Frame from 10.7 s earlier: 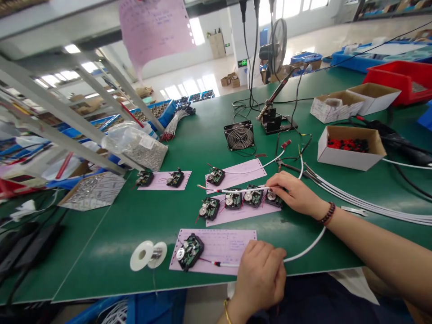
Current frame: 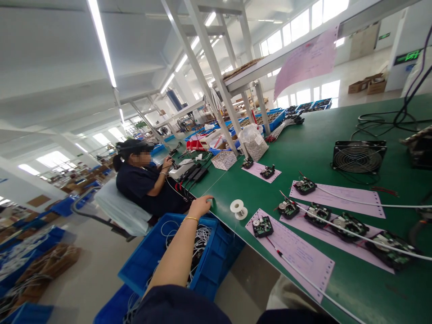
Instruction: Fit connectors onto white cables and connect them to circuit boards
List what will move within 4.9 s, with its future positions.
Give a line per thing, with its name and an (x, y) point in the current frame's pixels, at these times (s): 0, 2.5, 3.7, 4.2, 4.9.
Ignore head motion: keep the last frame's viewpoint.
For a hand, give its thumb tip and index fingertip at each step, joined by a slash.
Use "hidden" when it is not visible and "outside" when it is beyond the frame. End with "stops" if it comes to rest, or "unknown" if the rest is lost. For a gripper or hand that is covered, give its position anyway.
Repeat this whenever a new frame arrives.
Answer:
left hand: (214, 202)/(212, 199) (372, 163)/(372, 156) outside outside outside

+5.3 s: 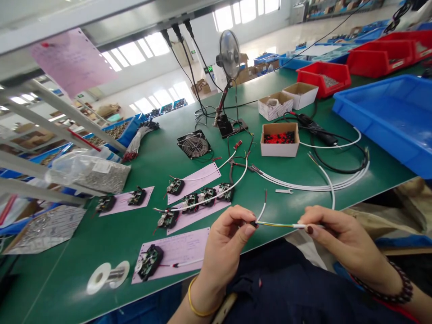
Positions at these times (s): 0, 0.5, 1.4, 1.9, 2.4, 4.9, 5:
white cable with colored inner wires: (331, 219) (331, 219) (337, 220) (329, 229) (324, 232) (302, 224) (306, 227)
small black connector sleeve: (254, 224) (252, 223) (261, 228) (273, 234) (271, 239) hidden (289, 242)
left hand: (255, 227)/(252, 222) (253, 224)/(253, 222) (259, 229)/(261, 227) (270, 234)/(271, 235) (272, 236)/(264, 241) (231, 243)/(239, 240) (231, 243)/(239, 239)
right hand: (305, 226)/(301, 236) (303, 228)/(299, 237) (292, 227)/(294, 236) (280, 234)/(284, 242) (275, 243)/(271, 245) unknown

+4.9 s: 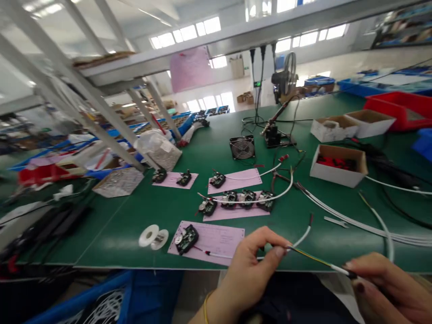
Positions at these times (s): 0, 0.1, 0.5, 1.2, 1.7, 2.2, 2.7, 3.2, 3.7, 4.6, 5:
white cable with colored inner wires: (390, 261) (389, 267) (384, 271) (376, 266) (381, 265) (382, 267) (382, 267) (383, 266) (385, 267) (385, 270) (381, 271)
small black connector sleeve: hidden (353, 277) (359, 282) (342, 278) (339, 273) (343, 273) (343, 272) (344, 270) (340, 272) (339, 275) (336, 282)
small red connector: hidden (287, 247) (282, 249) (279, 248) (281, 253) (282, 251) (283, 250) (283, 250) (281, 245) (280, 243) (279, 242)
left hand: (282, 249)/(291, 250) (284, 249)/(292, 249) (282, 251)/(284, 245) (277, 250)/(277, 250) (279, 251)/(281, 254) (281, 251)/(283, 254) (279, 249)/(282, 254) (279, 246)/(283, 252) (278, 243)/(277, 246) (279, 244)/(277, 242) (278, 242)/(277, 241)

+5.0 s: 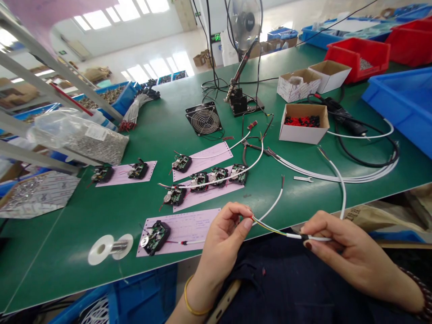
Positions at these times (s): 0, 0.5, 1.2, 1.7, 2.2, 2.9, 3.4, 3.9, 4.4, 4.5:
small black connector sleeve: (304, 237) (303, 233) (303, 235) (305, 226) (308, 225) (307, 230) (305, 232) (306, 234) (305, 237) (305, 238)
small red connector: (252, 218) (252, 217) (254, 219) (256, 224) (259, 222) (260, 218) stops
left hand: (251, 219)/(250, 217) (251, 220)/(250, 218) (252, 220)/(252, 218) (253, 224)/(256, 224) (257, 225)/(258, 223) (257, 219)/(258, 220) stops
right hand: (307, 240)/(301, 238) (304, 236)/(303, 238) (303, 236)/(301, 239) (307, 226)/(304, 232) (311, 226)/(308, 230) (309, 231)/(305, 235) (307, 231)/(304, 236) (308, 235)/(304, 237) stops

